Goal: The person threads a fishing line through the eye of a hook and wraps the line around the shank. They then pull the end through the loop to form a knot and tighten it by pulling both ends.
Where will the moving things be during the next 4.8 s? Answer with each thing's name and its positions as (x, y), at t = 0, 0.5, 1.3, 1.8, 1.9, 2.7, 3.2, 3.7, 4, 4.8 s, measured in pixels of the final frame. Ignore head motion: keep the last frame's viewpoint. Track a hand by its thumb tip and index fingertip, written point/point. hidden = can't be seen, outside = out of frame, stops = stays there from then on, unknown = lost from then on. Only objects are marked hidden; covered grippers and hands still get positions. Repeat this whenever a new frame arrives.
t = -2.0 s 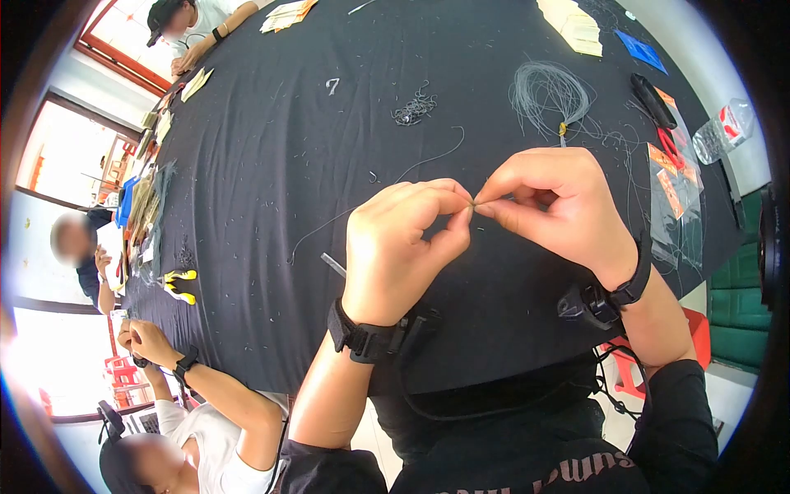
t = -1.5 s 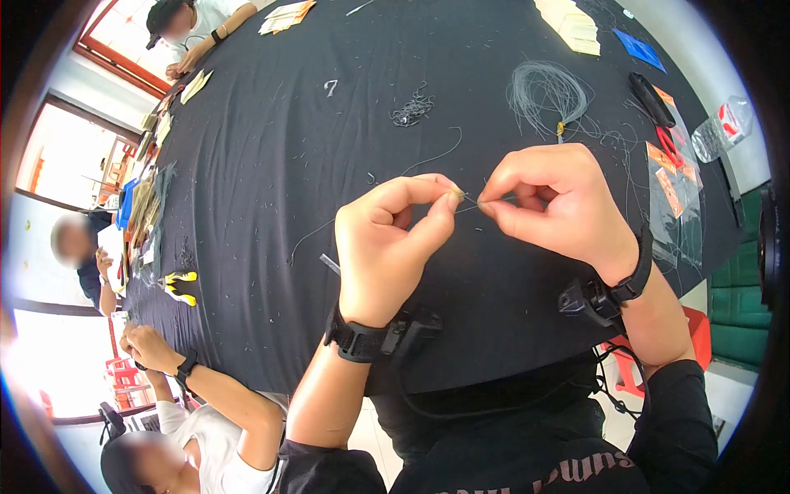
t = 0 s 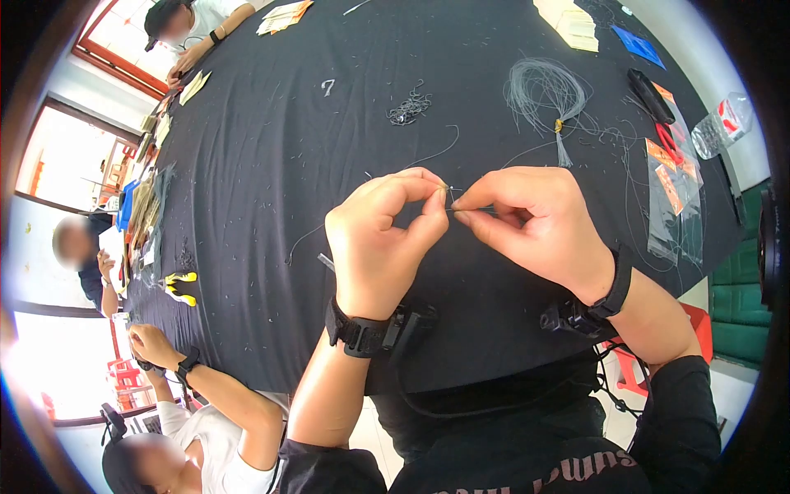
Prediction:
small metal fishing hook: (448, 194) (470, 207) (462, 199) (453, 191) (450, 190) (467, 201) (467, 198) (462, 196) stops
strand of thin fishing line: (452, 207) (475, 208) (471, 193) (468, 191) (467, 194) (473, 201) (472, 197) stops
left hand: (435, 200)/(432, 192) (457, 218)/(454, 207) (444, 201)/(446, 198) (436, 193)/(441, 192) (434, 191)/(437, 186) (451, 202)/(454, 203) (450, 201)/(453, 201) unknown
right hand: (473, 218)/(475, 209) (482, 196)/(486, 191) (493, 187)/(493, 178) (494, 195)/(494, 186) (496, 199)/(497, 190) (481, 198)/(488, 189) (484, 196)/(493, 193) (486, 191)/(492, 185) (487, 184)/(486, 175) (488, 190)/(490, 183)

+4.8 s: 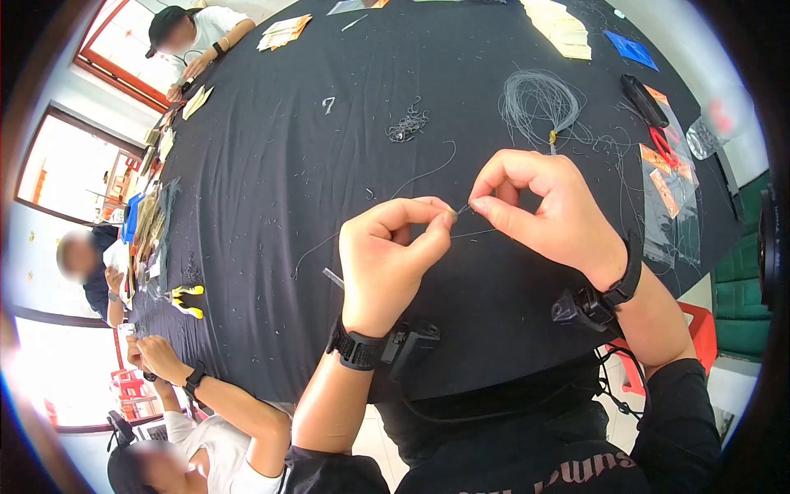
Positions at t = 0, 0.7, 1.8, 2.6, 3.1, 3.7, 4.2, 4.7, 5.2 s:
strand of thin fishing line: (465, 207) (472, 213) (467, 210) (464, 201) (464, 194) (464, 188) (463, 209) stops
right hand: (481, 206)/(484, 199) (480, 204)/(482, 203) (481, 203)/(484, 200) (482, 195)/(488, 191) (486, 186)/(493, 182) (479, 199)/(484, 173) (478, 212)/(483, 202) stops

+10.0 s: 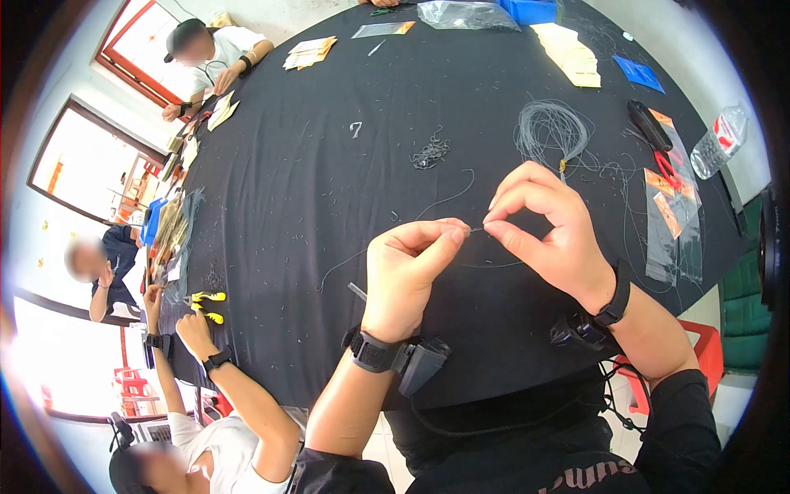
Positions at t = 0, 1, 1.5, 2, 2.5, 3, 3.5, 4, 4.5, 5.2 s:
small metal fishing hook: (470, 230) (467, 228) (470, 230) (475, 231) (476, 233) (478, 235) (469, 229) (469, 231) (474, 235) (483, 243)
right hand: (494, 230)/(498, 221) (488, 243)/(490, 236) (493, 235)/(495, 229) (488, 225)/(484, 228) (487, 235)/(488, 238) (488, 232)/(490, 236) (493, 237)/(499, 235) (493, 240)/(500, 237) (497, 234)/(503, 231) (500, 236)/(505, 233)

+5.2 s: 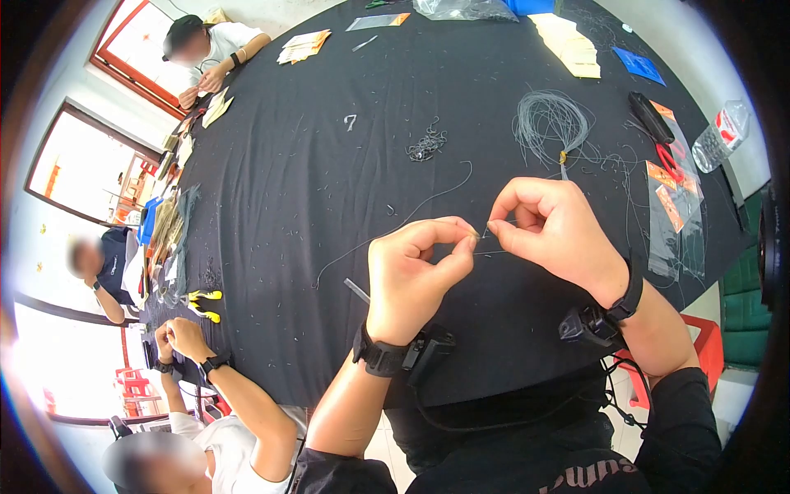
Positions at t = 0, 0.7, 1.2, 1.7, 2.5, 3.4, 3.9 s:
small metal fishing hook: (481, 237) (469, 227) (475, 234) (486, 241) stops
strand of thin fishing line: (485, 231) (470, 237) (478, 237) (488, 243) stops
right hand: (499, 231)/(505, 227) (474, 243)/(473, 245) (488, 238)/(493, 234) (495, 224)/(498, 221) (483, 236)/(479, 245) (495, 237)/(501, 230) (491, 229)/(497, 224)

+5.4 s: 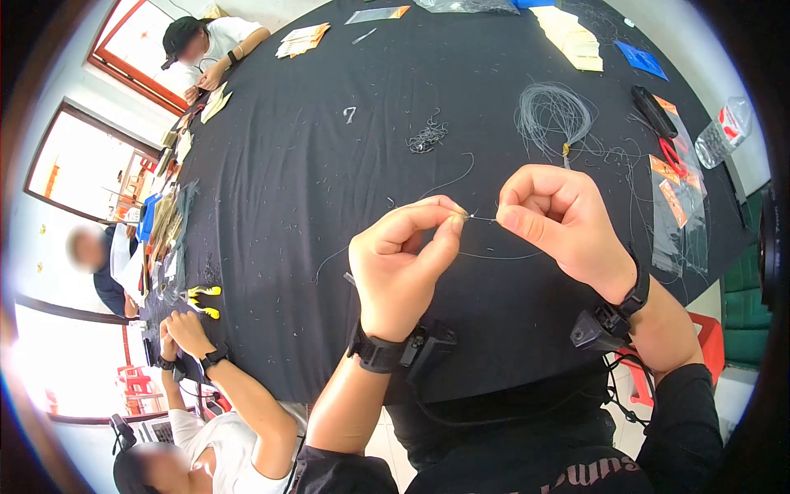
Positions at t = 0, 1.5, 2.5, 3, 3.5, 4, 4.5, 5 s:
small metal fishing hook: (470, 216) (480, 222) (481, 225) (483, 226) (481, 223) (480, 223) (485, 230) (471, 225)
left hand: (450, 222)/(453, 216) (458, 227)/(460, 220) (462, 229)/(466, 222) (466, 232)/(467, 221) (464, 231)/(464, 222) (462, 229)/(462, 219) (464, 235)/(467, 229) (454, 230)/(456, 221)
right hand: (502, 215)/(502, 216) (504, 229)/(506, 208) (501, 233)/(495, 218) (505, 234)/(501, 225) (504, 225)/(500, 215) (511, 210)/(496, 190) (509, 209)/(502, 202) (496, 234)/(491, 226)

